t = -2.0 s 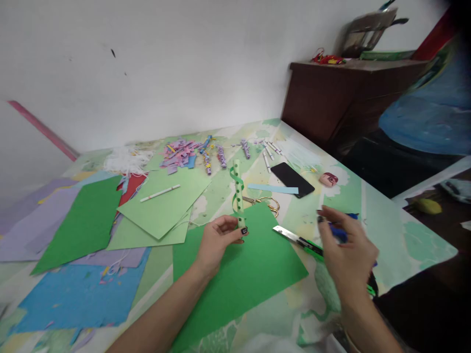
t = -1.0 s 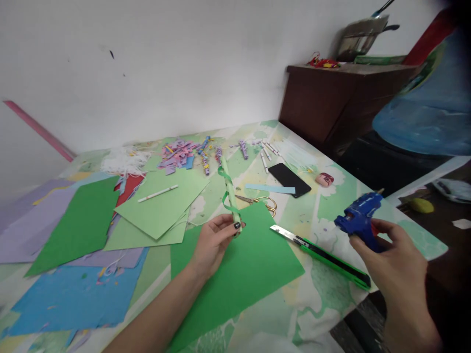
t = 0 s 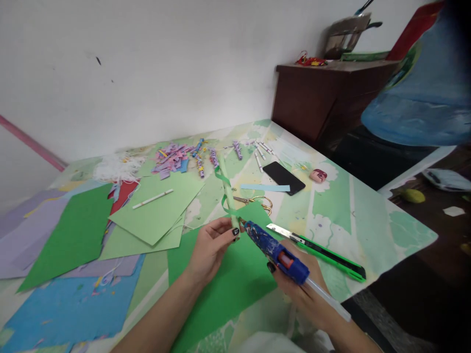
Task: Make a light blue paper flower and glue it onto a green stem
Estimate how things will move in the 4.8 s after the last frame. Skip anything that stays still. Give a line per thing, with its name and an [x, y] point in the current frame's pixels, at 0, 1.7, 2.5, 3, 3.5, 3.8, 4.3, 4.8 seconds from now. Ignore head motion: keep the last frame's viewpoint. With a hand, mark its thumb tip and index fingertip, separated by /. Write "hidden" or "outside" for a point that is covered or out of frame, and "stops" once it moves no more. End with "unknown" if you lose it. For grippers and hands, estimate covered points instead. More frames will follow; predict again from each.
green paper stem with spiral strip: [228, 194] [230, 195] [235, 199] [234, 199] [216, 192] [213, 195] [214, 197] [217, 199]
blue hot glue gun: [275, 253] hidden [271, 245] [272, 245] [324, 209] [324, 221] [325, 227] [325, 227]
left hand: [240, 230]/[239, 221] [239, 231]/[241, 225] [244, 235]/[244, 231] [244, 235]/[243, 231] [233, 224]/[227, 218] [230, 222]/[226, 217] [231, 223]/[225, 218] [233, 226]/[229, 221]

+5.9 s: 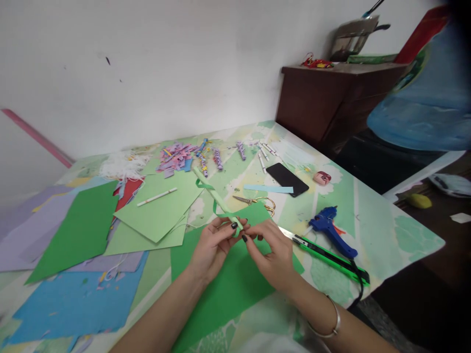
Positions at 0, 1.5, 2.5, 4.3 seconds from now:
blue hot glue gun: [330, 228] [328, 225] [287, 256] [332, 240]
right hand: [250, 237]/[246, 237] [330, 235]/[349, 231] [283, 276]/[279, 278] [316, 249]/[311, 242]

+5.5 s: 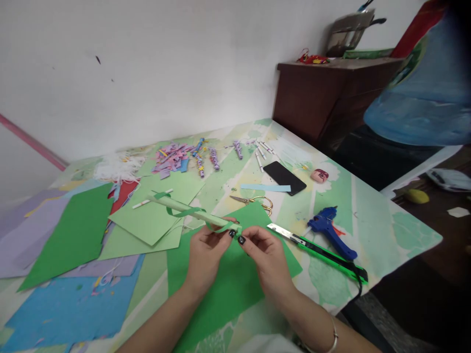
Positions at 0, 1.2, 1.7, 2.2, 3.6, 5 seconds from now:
green paper stem with spiral strip: [194, 212] [198, 210] [200, 210] [201, 211] [202, 208] [226, 190]
left hand: [233, 231]/[232, 221] [234, 233]/[235, 223] [236, 235]/[237, 225] [235, 237]/[237, 226] [234, 233]/[234, 225] [219, 213]/[228, 217]
right hand: [240, 238]/[242, 238] [240, 236]/[243, 240] [242, 236]/[243, 243] [241, 237]/[243, 244] [247, 240]/[242, 234] [224, 196]/[228, 195]

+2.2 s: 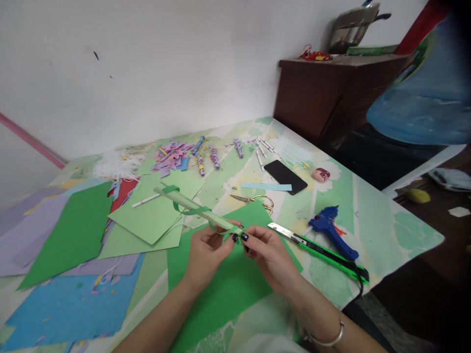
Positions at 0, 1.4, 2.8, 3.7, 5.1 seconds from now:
green paper stem with spiral strip: [201, 211] [202, 207] [227, 190] [226, 192] [221, 211]
left hand: [236, 236]/[238, 225] [235, 233]/[235, 225] [220, 213]/[229, 216] [225, 219]/[226, 220] [224, 225]/[220, 215]
right hand: [242, 237]/[244, 244] [248, 240]/[242, 234] [225, 195]/[228, 194] [225, 197]/[228, 195] [220, 213]/[221, 207]

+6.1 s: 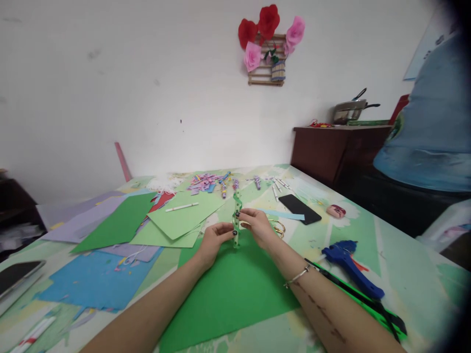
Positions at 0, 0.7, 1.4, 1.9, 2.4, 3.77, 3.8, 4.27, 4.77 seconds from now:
green paper stem with spiral strip: [237, 219] [226, 210] [228, 211] [225, 211] [227, 207] [231, 194] [231, 194] [232, 197] [232, 198]
left hand: [237, 233]/[235, 228] [229, 225]/[227, 222] [230, 229]/[227, 222] [228, 229]/[224, 218] [223, 223]/[219, 215] [222, 221]/[218, 228] [222, 221]/[218, 228] [220, 220]/[220, 224] [220, 219]/[221, 223]
right hand: [237, 214]/[238, 213] [230, 232]/[229, 224] [233, 229]/[229, 223] [231, 230]/[230, 226] [231, 225]/[229, 221] [232, 203]/[233, 199] [232, 202]/[234, 199] [233, 197]/[235, 195] [232, 192]/[235, 190]

